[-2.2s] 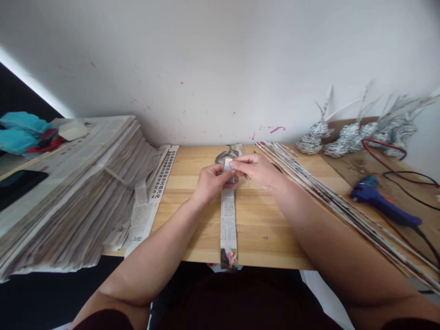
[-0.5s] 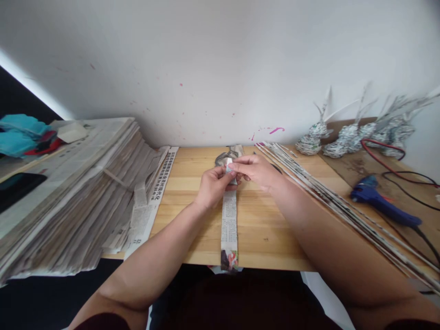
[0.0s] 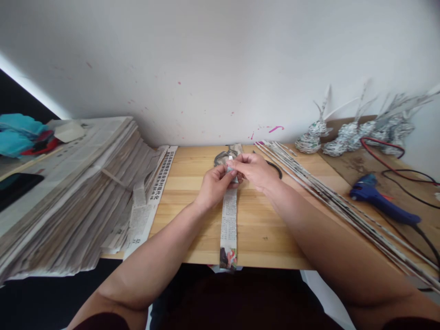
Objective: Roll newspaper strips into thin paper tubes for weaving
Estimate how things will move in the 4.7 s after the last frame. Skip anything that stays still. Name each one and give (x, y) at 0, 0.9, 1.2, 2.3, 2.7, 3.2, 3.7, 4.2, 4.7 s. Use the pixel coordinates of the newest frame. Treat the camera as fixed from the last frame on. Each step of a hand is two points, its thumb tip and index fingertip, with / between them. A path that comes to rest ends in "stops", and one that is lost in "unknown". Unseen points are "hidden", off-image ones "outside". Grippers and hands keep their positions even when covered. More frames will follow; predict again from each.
right hand: (224, 161)/(235, 166) (228, 166)/(228, 169) (224, 164)/(232, 168) (234, 157)/(231, 164) (228, 165)/(228, 167) (227, 164)/(230, 166) (226, 165)/(232, 165) (226, 162)/(230, 166) (231, 153)/(231, 161)

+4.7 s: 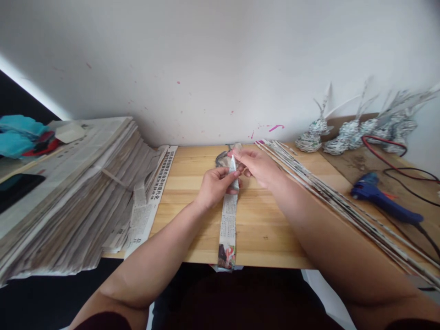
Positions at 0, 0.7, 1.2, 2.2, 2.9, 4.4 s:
left hand: (243, 172)/(241, 175) (243, 172)/(239, 177) (244, 176)/(241, 176) (247, 179)/(244, 183) (249, 179)/(248, 185) (228, 160)/(232, 161)
right hand: (230, 152)/(230, 160) (230, 154)/(229, 167) (227, 164)/(230, 166) (230, 158)/(234, 163) (234, 161)/(226, 167) (225, 165)/(231, 170)

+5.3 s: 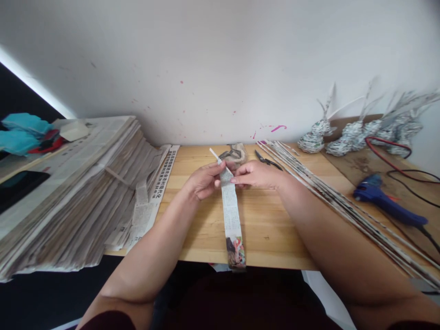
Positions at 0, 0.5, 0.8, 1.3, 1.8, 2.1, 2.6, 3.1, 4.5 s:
left hand: (225, 163)/(232, 165) (224, 162)/(232, 164) (229, 166)/(236, 168) (249, 183)/(254, 187) (249, 180)/(252, 184) (251, 183)/(254, 182) (252, 182)/(254, 185) stops
right hand: (229, 182)/(236, 186) (231, 179)/(235, 184) (237, 159)/(237, 167) (237, 164)/(233, 170) (233, 157)/(238, 164) (236, 161)/(236, 167) (235, 163)/(232, 169) stops

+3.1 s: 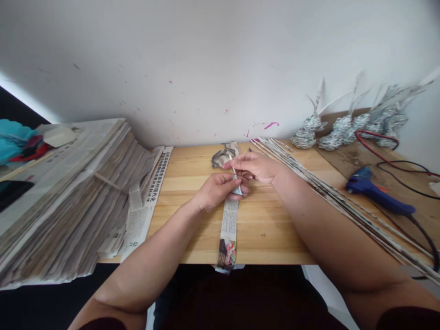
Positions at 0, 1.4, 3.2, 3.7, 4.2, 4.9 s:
long newspaper strip: (231, 208) (230, 208) (223, 200) (219, 197) (229, 203) (232, 203)
left hand: (246, 180)/(248, 183) (245, 180)/(249, 184) (225, 161)/(228, 164) (220, 159)/(224, 160) (239, 178)/(244, 179) (244, 183)/(248, 186)
right hand: (228, 162)/(228, 169) (227, 163)/(228, 168) (223, 174)/(232, 180) (224, 172)/(230, 177) (227, 165)/(222, 172) (226, 160)/(235, 166)

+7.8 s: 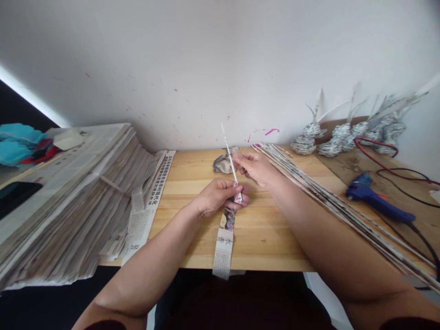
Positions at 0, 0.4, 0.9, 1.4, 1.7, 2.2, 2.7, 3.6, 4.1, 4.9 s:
right hand: (230, 158)/(233, 167) (230, 169)/(233, 171) (230, 166)/(223, 174) (225, 170)/(232, 173) (230, 168)/(228, 173) (229, 173)/(229, 178) (228, 170)/(232, 174) (232, 171)/(229, 179) (229, 167)/(234, 174) (233, 169)/(233, 174)

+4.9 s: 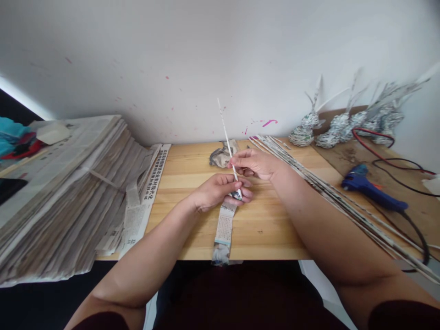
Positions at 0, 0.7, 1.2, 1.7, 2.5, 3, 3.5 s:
right hand: (229, 162)/(229, 167) (232, 159)/(229, 168) (224, 154)/(233, 163) (234, 159)/(231, 167) (227, 155)/(225, 169) (226, 161)/(228, 170) (227, 156)/(228, 168)

